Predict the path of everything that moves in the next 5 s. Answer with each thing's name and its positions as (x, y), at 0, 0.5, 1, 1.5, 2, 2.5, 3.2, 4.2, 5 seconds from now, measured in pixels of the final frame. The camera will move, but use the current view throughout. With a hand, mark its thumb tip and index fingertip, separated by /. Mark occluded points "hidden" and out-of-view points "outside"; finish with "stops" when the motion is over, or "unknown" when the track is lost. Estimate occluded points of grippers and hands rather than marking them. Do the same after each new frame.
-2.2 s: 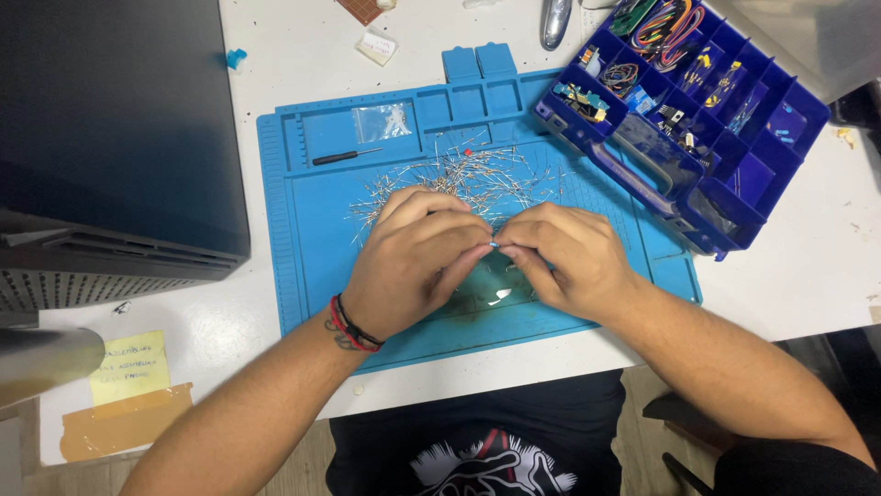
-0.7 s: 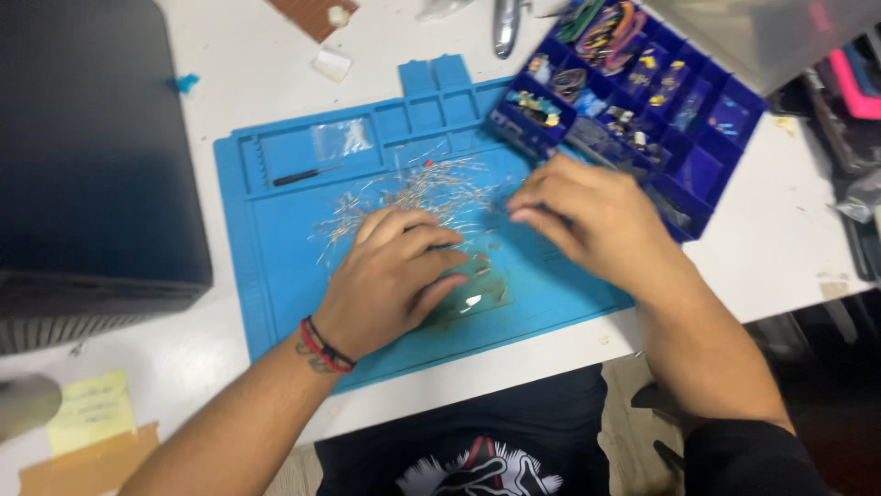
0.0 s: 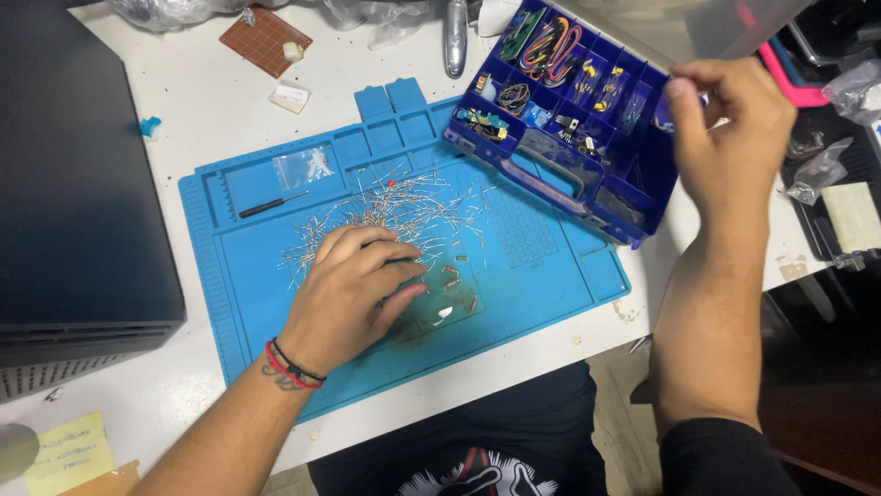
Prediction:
small resistor: hidden hidden hidden (455, 242) (455, 242) (453, 244) (679, 106) hidden hidden
left hand: (427, 290)/(421, 274) (419, 285)/(420, 270) (418, 285)/(417, 271) (417, 285)/(416, 271) (418, 285)/(416, 269) (419, 285)/(417, 269) (423, 288)/(418, 274) (385, 258)/(390, 248) (420, 288)/(418, 268)
right hand: (684, 82)/(677, 73) (461, 267)/(465, 255) (458, 249)/(458, 239) (463, 245)/(465, 236) (456, 241)/(471, 240) (453, 241)/(470, 240) (685, 108)/(690, 110) (438, 289)/(444, 271) (435, 291)/(442, 283)

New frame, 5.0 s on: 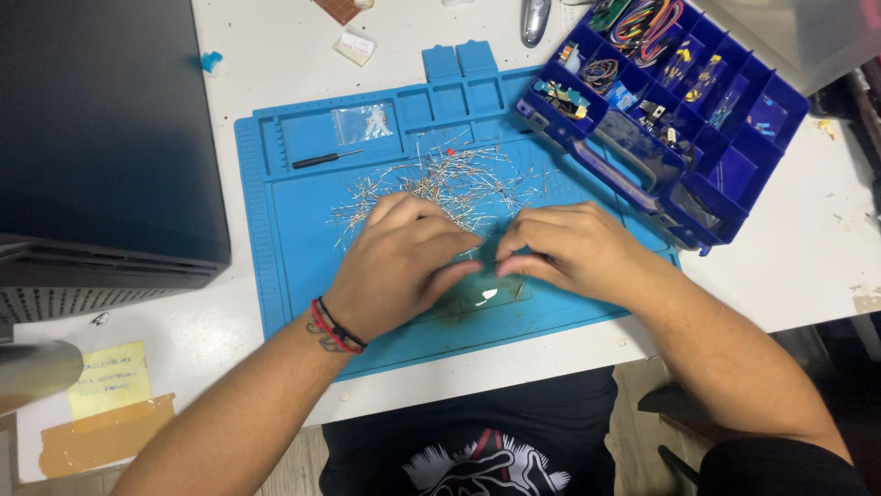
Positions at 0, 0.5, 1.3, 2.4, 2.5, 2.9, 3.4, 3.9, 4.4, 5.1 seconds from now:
small resistor: (498, 263) (487, 256) (490, 263) (793, 103) hidden hidden hidden hidden hidden hidden
small resistor: (512, 236) (512, 236) (512, 236) (512, 236) (512, 236) (512, 236) (505, 238) (516, 208) (823, 74) hidden
left hand: (479, 264)/(479, 243) (479, 264)/(483, 261) (484, 271)/(485, 259) (496, 273)/(505, 270) (493, 266)/(509, 262) (482, 257)/(485, 253) (479, 254)/(484, 246) (472, 255)/(476, 250) (470, 260)/(472, 261) (473, 255)/(479, 248)
right hand: (492, 269)/(501, 262) (491, 258)/(483, 251) (492, 261)/(486, 259) (799, 107)/(806, 97) (818, 94)/(813, 88) (543, 216)/(542, 211) (510, 237)/(520, 239) (524, 215)/(519, 211) (822, 87)/(834, 73) (539, 272)/(532, 271)

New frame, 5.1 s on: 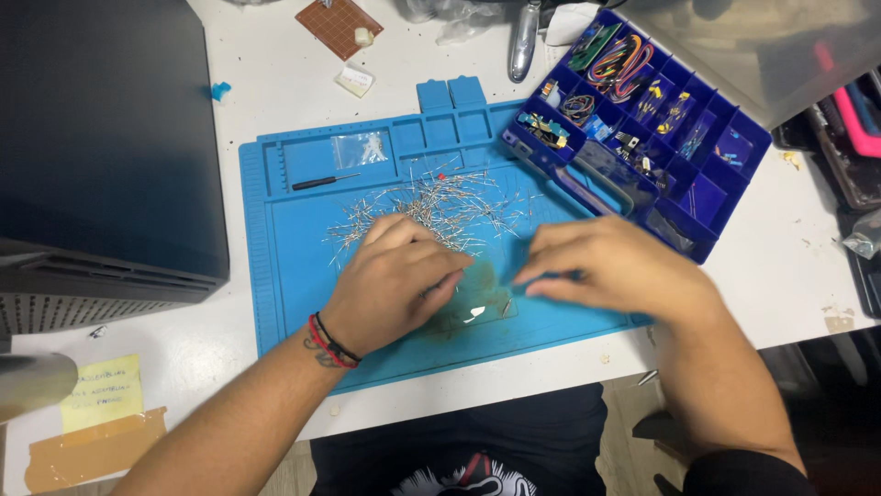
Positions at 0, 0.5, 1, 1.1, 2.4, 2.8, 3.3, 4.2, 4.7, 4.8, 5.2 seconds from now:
small resistor: (507, 306) (508, 264) (760, 128) hidden hidden hidden hidden hidden hidden hidden hidden
pile of wire-lead resistors: (425, 209) (425, 209) (425, 209) (425, 209) (388, 245) (396, 236) (398, 235) (418, 214) stops
left hand: (460, 272)/(466, 265) (484, 301)/(474, 284) (427, 235)/(410, 234) (393, 209)/(377, 216) (353, 289)/(333, 280) (384, 270)/(385, 237) (370, 255)/(380, 246) (424, 239)/(426, 233) stops
right hand: (522, 289)/(516, 287) (510, 266)/(507, 267) (769, 130)/(765, 130) (743, 140)/(746, 146) (447, 211)/(434, 198) (428, 255)/(419, 235) (435, 234)/(424, 218) (430, 241)/(430, 229) (440, 235)/(442, 233) (437, 236)/(440, 232) (437, 241)/(439, 234)

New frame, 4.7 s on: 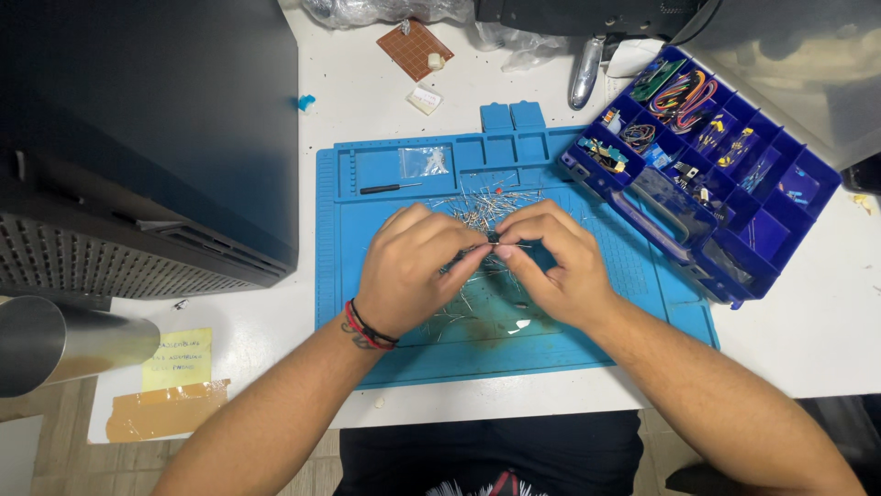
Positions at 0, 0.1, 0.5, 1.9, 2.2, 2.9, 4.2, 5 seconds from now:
small resistor: (494, 244) (494, 245) (492, 247) (495, 260) (495, 263) (497, 262) (680, 145) hidden
left hand: (485, 247)/(486, 240) (485, 246)/(489, 244) (485, 247)/(489, 244) (492, 271)/(490, 258) (490, 264)/(491, 265) (489, 262)/(495, 260) (482, 247)/(487, 238) (482, 246)/(481, 239)
right hand: (498, 244)/(500, 242) (496, 245)/(499, 242) (494, 250)/(497, 243) (499, 260)/(503, 256) (498, 262)/(504, 259) (498, 258)/(506, 259) (681, 145)/(687, 146) outside

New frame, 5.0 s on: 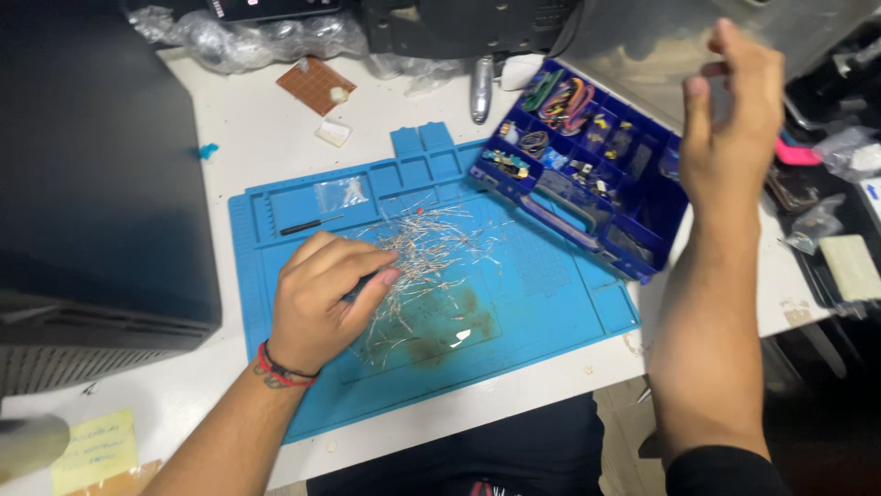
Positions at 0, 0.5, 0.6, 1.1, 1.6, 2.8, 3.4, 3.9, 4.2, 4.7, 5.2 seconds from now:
small resistor: hidden hidden hidden (385, 335) (414, 276) (420, 279) stops
left hand: (395, 270)/(394, 263) (319, 223)/(315, 208) (307, 221)/(302, 204) (333, 237)/(329, 223) (405, 289)/(406, 275) (411, 284)/(416, 281) (412, 282)/(419, 278) (416, 286)/(418, 286) stops
right hand: (703, 74)/(719, 26) (403, 322)/(395, 309) (383, 347)/(384, 332) (381, 339)/(398, 333) (419, 278)/(426, 273) (425, 277)/(428, 273) (420, 274)/(422, 271) (419, 276)/(431, 283) (416, 275)/(424, 267) (424, 283)/(428, 282) (424, 278)/(430, 274)

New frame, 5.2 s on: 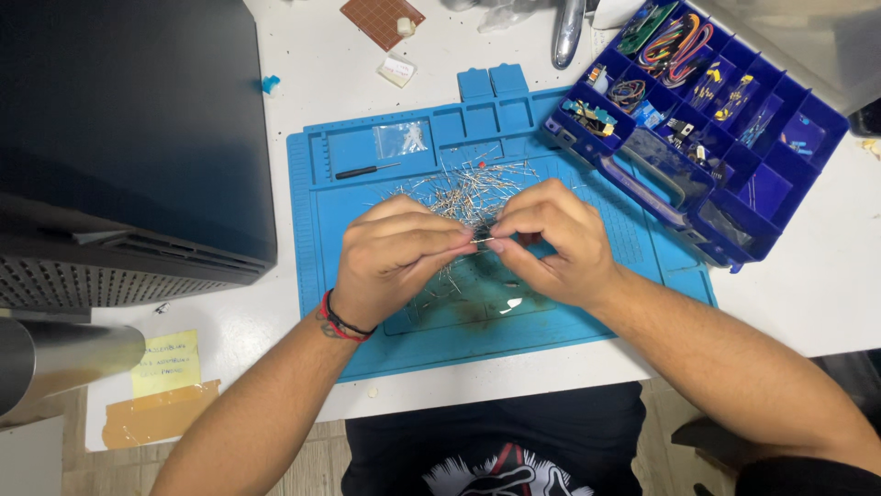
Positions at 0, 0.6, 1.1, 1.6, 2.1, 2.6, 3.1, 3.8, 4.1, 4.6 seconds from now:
small resistor: (480, 241) (721, 80) hidden hidden hidden hidden hidden hidden hidden hidden
small resistor: hidden hidden hidden hidden hidden hidden (488, 231) (480, 248) stops
left hand: (471, 244)/(474, 245) (472, 244)/(465, 241) (466, 234)/(461, 234) (426, 203)/(427, 215) (434, 210)/(430, 216) (445, 224)/(443, 219) (472, 251)/(467, 226) (471, 251)/(469, 250) (476, 256)/(472, 256) (476, 250)/(476, 249)
right hand: (487, 238)/(494, 233) (747, 79)/(724, 87) (784, 54)/outside (538, 192)/(581, 193) (526, 223)/(534, 251) (489, 258)/(499, 243) (488, 232)/(493, 229) (481, 252)/(484, 244) (480, 254)/(483, 246) (484, 248)/(487, 248)

